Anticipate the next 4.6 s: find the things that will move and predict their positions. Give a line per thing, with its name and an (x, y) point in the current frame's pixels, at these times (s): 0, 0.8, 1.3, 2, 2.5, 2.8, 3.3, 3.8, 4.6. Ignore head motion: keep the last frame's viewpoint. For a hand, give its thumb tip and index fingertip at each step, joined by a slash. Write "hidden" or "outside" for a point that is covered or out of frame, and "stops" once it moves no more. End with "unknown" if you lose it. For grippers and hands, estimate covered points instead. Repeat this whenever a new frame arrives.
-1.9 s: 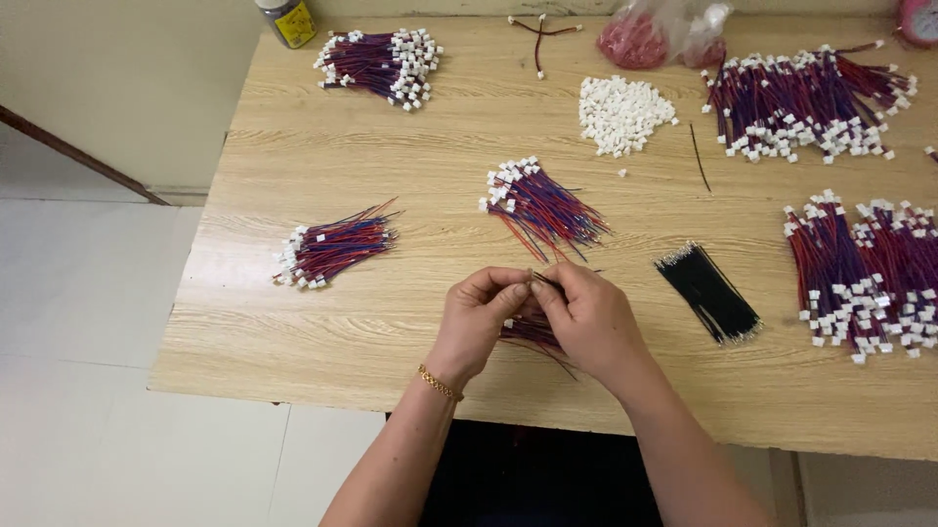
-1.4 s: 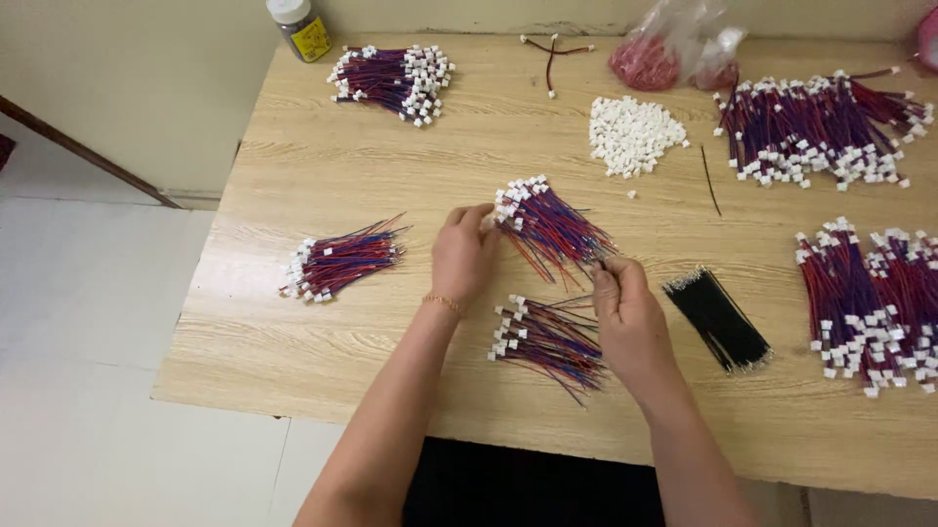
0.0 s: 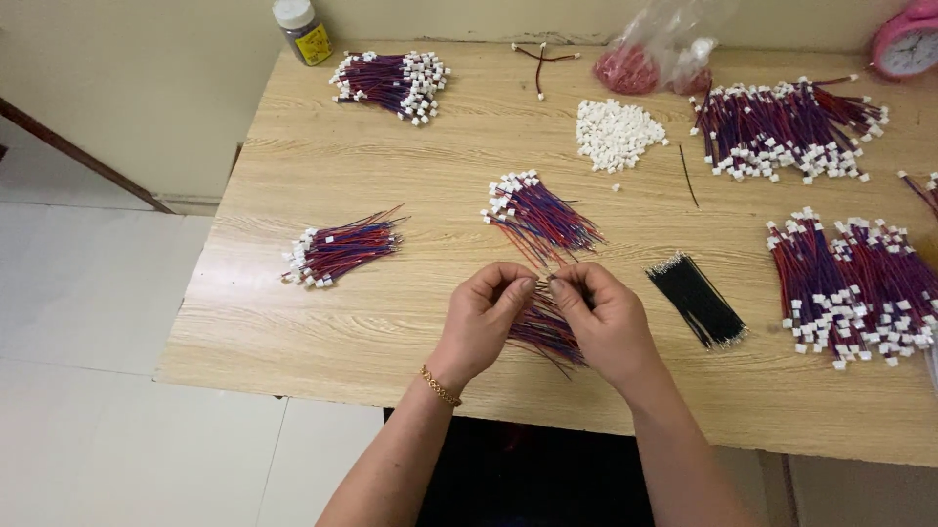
small bunch of black wires: (566, 284) (575, 280) (574, 288) (573, 287) (569, 289) (555, 283) (568, 255) (573, 271) (583, 280)
red and blue wire with white connector: hidden hidden hidden hidden hidden (516, 239) (516, 240) (521, 233) (555, 277)
left hand: (529, 282)/(535, 280) (528, 288)/(534, 279) (529, 291)/(533, 277) (534, 294)/(538, 282) (540, 296)/(542, 284) (489, 232)/(490, 218) (493, 218)/(495, 206) (483, 217)/(485, 210) (535, 285)/(542, 282)
right hand: (556, 284)/(555, 284) (559, 281)/(563, 282) (553, 288)/(562, 290) (559, 292)/(565, 295) (554, 290)/(556, 289) (551, 287)/(555, 291) (561, 258)/(557, 260) (560, 273)/(559, 269) (562, 282)/(554, 286)

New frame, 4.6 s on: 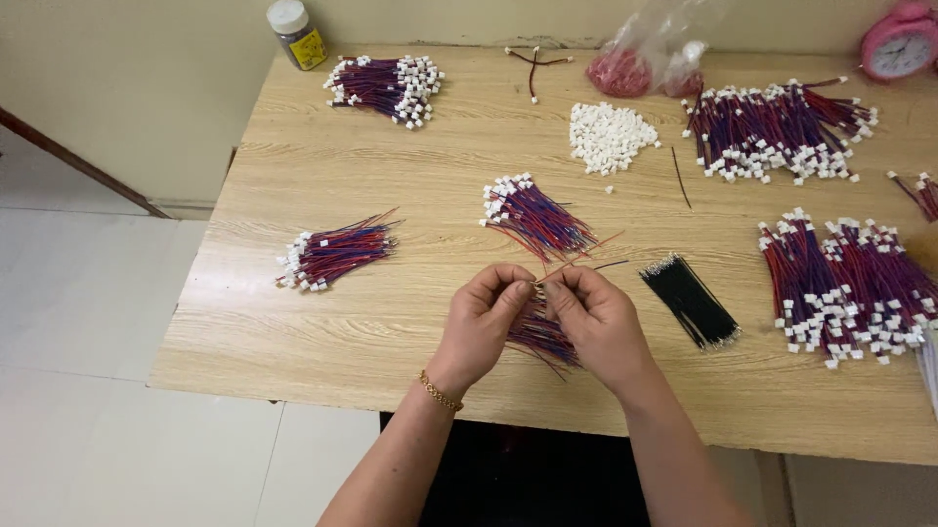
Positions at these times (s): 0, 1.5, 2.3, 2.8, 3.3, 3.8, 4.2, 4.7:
small bunch of black wires: (575, 281) (564, 294) (564, 297) (558, 281) (566, 257) (555, 275) (561, 287) (575, 292)
red and blue wire with white connector: hidden hidden hidden (520, 238) (516, 240) (512, 255) (547, 282) (551, 284)
left hand: (527, 286)/(534, 284) (519, 292)/(524, 278) (525, 295)/(530, 283) (506, 265)/(509, 250) (482, 228)/(479, 220) (491, 239)/(494, 227) (535, 279)/(534, 272) (530, 281)/(537, 274)
right hand: (553, 283)/(545, 287) (547, 298)/(552, 297) (547, 296)/(554, 297) (546, 283)/(547, 283) (562, 263)/(557, 266) (548, 275)/(541, 275) (552, 287)/(542, 281) (558, 289)/(554, 288)

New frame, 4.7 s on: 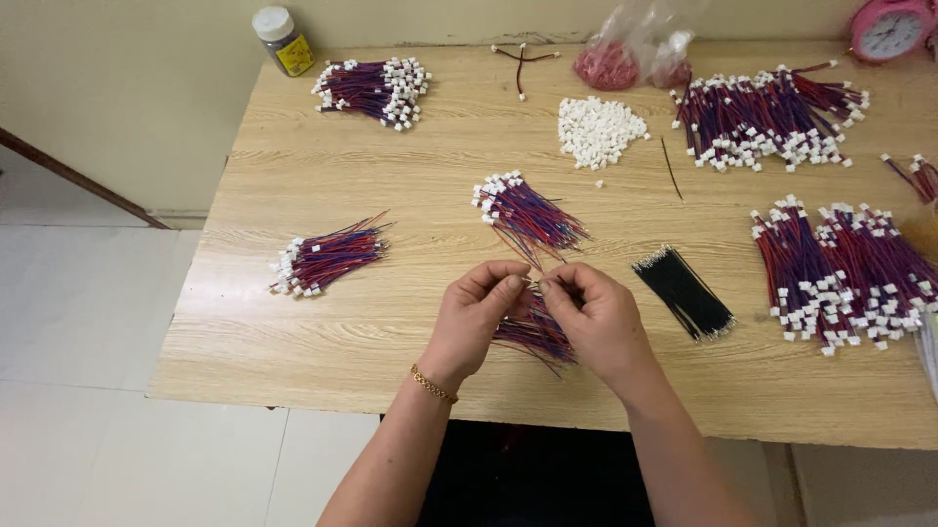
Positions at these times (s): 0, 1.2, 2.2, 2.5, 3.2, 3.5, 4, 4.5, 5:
small bunch of black wires: (561, 288) (546, 294) (545, 296) (544, 298) (542, 292) (539, 291) (536, 293) (531, 278) (553, 259)
red and blue wire with white connector: (538, 281) (526, 289) (525, 289) (526, 291) (523, 288) (520, 287) (519, 290) (525, 289) hidden
left hand: (517, 279)/(525, 272) (506, 283)/(514, 272) (509, 281)/(514, 273) (513, 283)/(518, 276) (506, 283)/(511, 275) (504, 282)/(509, 274) (505, 285)/(510, 278) (485, 231)/(485, 219) (497, 214)/(495, 206)
right hand: (544, 287)/(540, 286) (534, 296)/(533, 290) (533, 297)/(534, 290) (532, 296)/(533, 291) (525, 294)/(528, 292) (523, 296)/(525, 291) (520, 296)/(523, 292) (532, 276)/(524, 276) (547, 258)/(549, 260)

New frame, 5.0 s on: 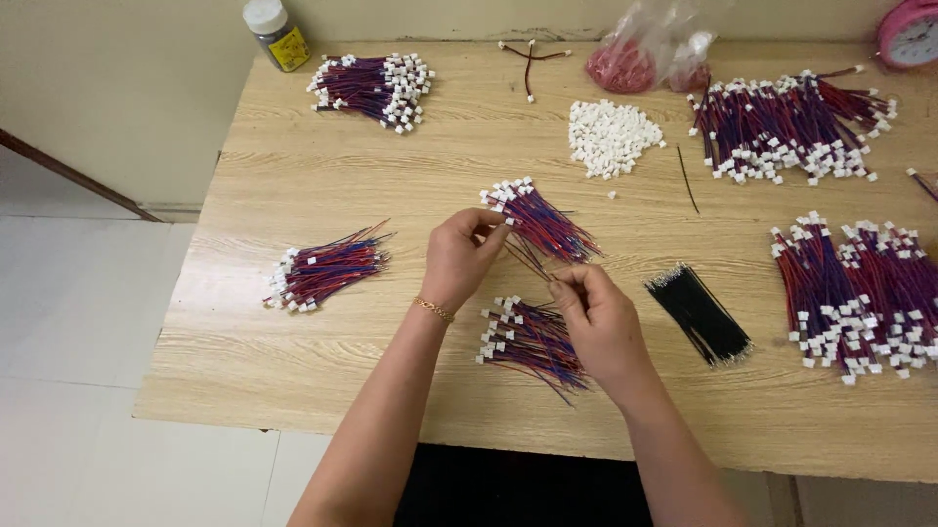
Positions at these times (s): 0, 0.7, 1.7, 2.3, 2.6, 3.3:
small bunch of black wires: (566, 284) (563, 310) (562, 334) (561, 329) (562, 327) (553, 320)
red and blue wire with white connector: (528, 247) (513, 286) (530, 319) stops
left hand: (504, 230)/(502, 221) (494, 298)/(494, 295) (506, 315)/(510, 306) (513, 317)/(517, 307) stops
right hand: (559, 283)/(561, 284) (551, 306)/(550, 303) (539, 326)/(539, 325) (544, 322)/(542, 320) (541, 328)/(541, 322) (535, 324)/(538, 320)

